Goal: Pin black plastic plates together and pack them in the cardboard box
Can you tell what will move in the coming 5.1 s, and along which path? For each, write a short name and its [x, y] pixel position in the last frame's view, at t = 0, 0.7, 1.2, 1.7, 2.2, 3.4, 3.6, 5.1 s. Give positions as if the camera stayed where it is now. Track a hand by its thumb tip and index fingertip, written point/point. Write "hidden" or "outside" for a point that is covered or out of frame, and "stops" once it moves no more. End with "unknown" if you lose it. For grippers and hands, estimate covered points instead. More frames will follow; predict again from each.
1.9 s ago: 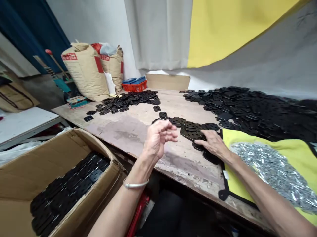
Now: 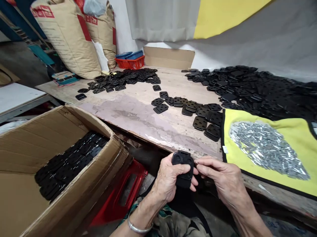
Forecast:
black plastic plate pair: [183, 169] [175, 164] [177, 169] [173, 171] [172, 177] [168, 183] [170, 183] [177, 178]
small metal pin: [195, 163] [190, 161] [186, 160] [173, 166] [172, 173] [171, 170] [172, 165] [175, 158]
left hand: [192, 167]/[189, 161] [184, 171]/[179, 160] [171, 175]/[176, 175] [166, 178]/[169, 175] [171, 184]/[175, 188] [175, 187]/[177, 181] [175, 184]/[178, 177] [179, 170]/[180, 172]
right hand: [195, 165]/[194, 163] [190, 170]/[181, 170] [187, 159]/[187, 158] [178, 165]/[174, 165] [176, 172]/[173, 175] [176, 171]/[175, 175] [174, 169]/[172, 169] [239, 153]/[240, 155]

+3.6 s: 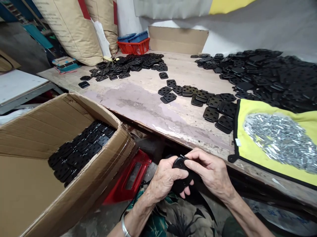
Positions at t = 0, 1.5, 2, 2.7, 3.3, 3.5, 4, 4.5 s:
black plastic plate pair: [181, 174] [188, 169] [176, 171] [174, 172] [174, 172] [173, 173] [173, 185] [181, 187]
small metal pin: [183, 157] [186, 150] [173, 152] [171, 153] [170, 153] [169, 155] [178, 167] [185, 168]
small metal pin: hidden [259, 148] [190, 159] [183, 157] [182, 160] [181, 161] [187, 180] [196, 181]
left hand: [187, 175]/[189, 169] [190, 162]/[192, 163] [177, 164]/[182, 165] [175, 164]/[182, 166] [177, 168]/[181, 165] [177, 172]/[180, 166] [175, 187]/[184, 187] [183, 182]/[192, 191]
right hand: [186, 161]/[183, 160] [259, 147]/[258, 149] [189, 164]/[193, 161] [184, 157]/[188, 155] [186, 161]/[188, 160] [185, 162]/[187, 159] [190, 192]/[172, 164] [199, 192]/[183, 158]

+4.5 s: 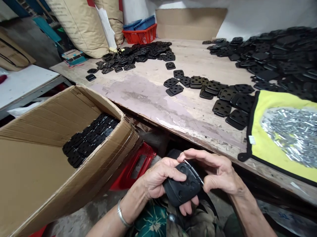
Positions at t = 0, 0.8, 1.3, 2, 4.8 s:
black plastic plate pair: [182, 182] [180, 173] [180, 169] [177, 181] [59, 142]
small metal pin: [188, 163] [181, 156] [180, 154] [174, 161] hidden
small metal pin: [199, 178] [189, 162] hidden hidden hidden
left hand: [185, 178]/[194, 187] [187, 172]/[192, 168] [186, 169]/[188, 165] [169, 158]/[184, 165] [41, 125]/[50, 132]
right hand: [202, 190]/[187, 153] [190, 171]/[184, 150] [184, 158]/[184, 161] [180, 168]/[177, 166] [50, 122]/[70, 121]

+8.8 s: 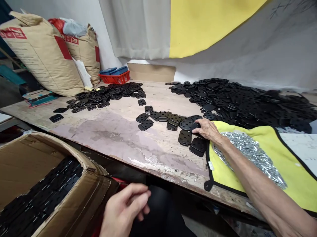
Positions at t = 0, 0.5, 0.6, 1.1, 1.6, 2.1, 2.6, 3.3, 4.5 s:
black plastic plate pair: [198, 129] [197, 190] [197, 221] [179, 193] [183, 194] [173, 171] [128, 200] [144, 207] [145, 228]
small metal pin: hidden hidden hidden hidden [214, 171] [200, 173] [167, 213] [145, 201] [141, 224]
left hand: [144, 198]/[146, 195] [184, 169]/[203, 187] [186, 178]/[212, 202] [173, 177]/[191, 186] [192, 195]/[188, 186] [180, 169]/[178, 164] [135, 199]/[134, 196] [137, 219]/[141, 220] outside
right hand: [194, 130]/[193, 126] [186, 218]/[178, 220] [202, 211]/[193, 198] [248, 155]/[248, 160] [213, 172]/[217, 175] [200, 172]/[204, 173] [169, 216]/[166, 209] [148, 197]/[146, 198] [147, 217]/[144, 229]

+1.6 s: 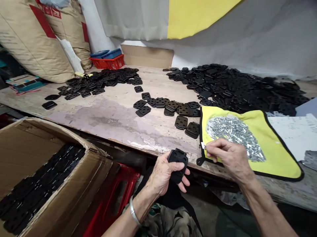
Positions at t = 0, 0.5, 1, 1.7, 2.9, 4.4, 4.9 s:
black plastic plate pair: [177, 166] [170, 148] [129, 174] [144, 179] [145, 194] [119, 194] [118, 207]
small metal pin: [206, 147] [194, 149] [163, 182] [145, 174] [141, 190] hidden [118, 187]
left hand: [185, 165]/[182, 160] [176, 146]/[174, 143] [135, 172]/[134, 171] [138, 188]/[142, 189] [144, 204]/[146, 205] [125, 202]/[125, 197] [110, 192]/[126, 189]
right hand: [204, 148]/[208, 150] [193, 148]/[197, 150] [165, 183]/[163, 179] [147, 170]/[145, 171] [147, 184]/[144, 193] [144, 177]/[138, 162] [145, 196]/[143, 197]

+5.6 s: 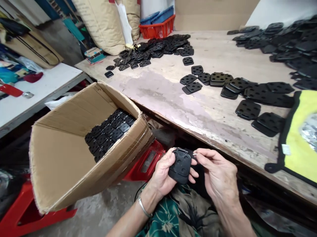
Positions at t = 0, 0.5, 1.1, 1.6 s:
black plastic plate pair: [180, 166] [184, 164] [185, 161] [187, 163]
left hand: [176, 152]/[182, 155] [184, 159]/[182, 152] [186, 157]/[184, 150] [190, 159]/[189, 156]
right hand: [196, 153]/[198, 152] [195, 154]/[194, 159] [195, 152]/[195, 157] [194, 151]/[193, 154]

